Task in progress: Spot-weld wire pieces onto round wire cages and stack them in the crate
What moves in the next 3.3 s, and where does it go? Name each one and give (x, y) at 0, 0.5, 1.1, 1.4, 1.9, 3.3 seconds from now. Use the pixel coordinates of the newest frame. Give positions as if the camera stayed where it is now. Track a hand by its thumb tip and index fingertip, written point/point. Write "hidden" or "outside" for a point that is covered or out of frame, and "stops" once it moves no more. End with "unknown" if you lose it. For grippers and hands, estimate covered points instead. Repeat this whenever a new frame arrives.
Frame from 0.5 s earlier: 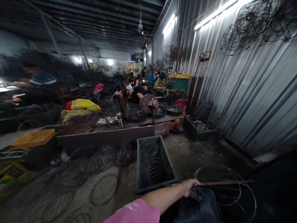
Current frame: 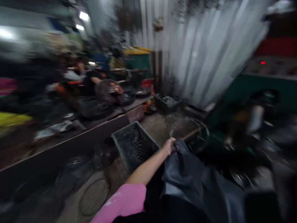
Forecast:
round wire cage: (191, 136) (189, 134) (184, 143) (188, 148) (193, 151) (213, 151)
handful of short wire pieces: hidden outside (198, 196) stops

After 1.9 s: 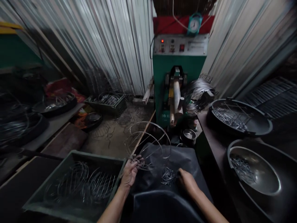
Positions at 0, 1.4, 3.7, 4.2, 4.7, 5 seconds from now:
round wire cage: (148, 146) (164, 132) hidden hidden (168, 127) (169, 127)
left hand: (136, 161)/(134, 155) (153, 139)/(148, 135) unknown
right hand: (180, 175)/(177, 174) (186, 171)/(184, 172) unknown

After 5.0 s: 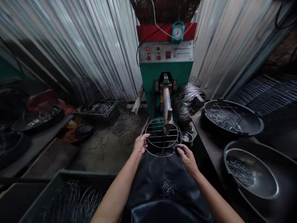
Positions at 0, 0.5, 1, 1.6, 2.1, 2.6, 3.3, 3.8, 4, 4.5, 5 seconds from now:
round wire cage: (161, 137) (159, 135) (157, 135) (157, 132) (156, 132) (157, 132) (158, 133) (158, 133) (157, 134) (156, 133) (156, 130)
short bent wire piece: (175, 147) (176, 148) (171, 150) (168, 141) (168, 140) (168, 138) (168, 137) hidden hidden hidden hidden
short bent wire piece: hidden hidden hidden hidden hidden hidden hidden hidden hidden (171, 173) (170, 138)
left hand: (149, 134)/(144, 137) (145, 137)/(141, 140) (144, 139)/(140, 143) (145, 132)/(140, 136) stops
right hand: (178, 146)/(176, 146) (180, 149)/(178, 149) (172, 151)/(169, 151) (169, 143)/(167, 143) (168, 142)/(166, 142) (168, 140)/(166, 140) (170, 141)/(169, 139) (172, 180)/(171, 179) (168, 179)/(167, 180) (175, 175)/(174, 176) (172, 141)/(170, 140)

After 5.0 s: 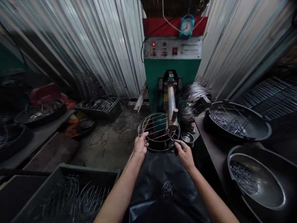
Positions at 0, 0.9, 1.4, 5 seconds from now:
round wire cage: (159, 131) (160, 132) (161, 132) (156, 138)
left hand: (148, 133)/(143, 137) (149, 133)/(144, 137) (150, 131)/(146, 135) (139, 137)/(139, 141)

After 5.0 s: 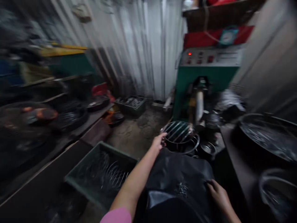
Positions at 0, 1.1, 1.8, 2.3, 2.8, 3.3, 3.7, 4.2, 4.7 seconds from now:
round wire cage: (180, 136) (183, 131) (183, 131) (184, 132) (184, 133) (185, 132) (183, 134) stops
left hand: (165, 132)/(165, 136) (172, 129)/(166, 131) (173, 129)/(167, 130) (174, 129)/(168, 132) (173, 130)/(168, 133) (173, 128)/(169, 131) (172, 130)/(168, 133) (172, 131)/(168, 135) (168, 129)/(167, 135)

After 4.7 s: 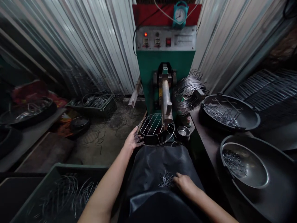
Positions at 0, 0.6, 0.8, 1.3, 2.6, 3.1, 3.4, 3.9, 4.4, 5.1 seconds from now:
short bent wire piece: hidden (172, 140) (167, 139) (165, 137) hidden hidden hidden hidden hidden hidden
short bent wire piece: hidden hidden hidden hidden hidden hidden hidden (173, 140) (176, 140) (166, 137)
right hand: (177, 180)/(174, 184) (176, 142)/(173, 140) (167, 140)/(166, 139) (167, 139)/(165, 138) (172, 167)/(170, 165) (171, 180)/(171, 182) (176, 177)/(174, 179) (175, 142)/(173, 141) (181, 140)/(179, 140) (166, 139)/(165, 139)

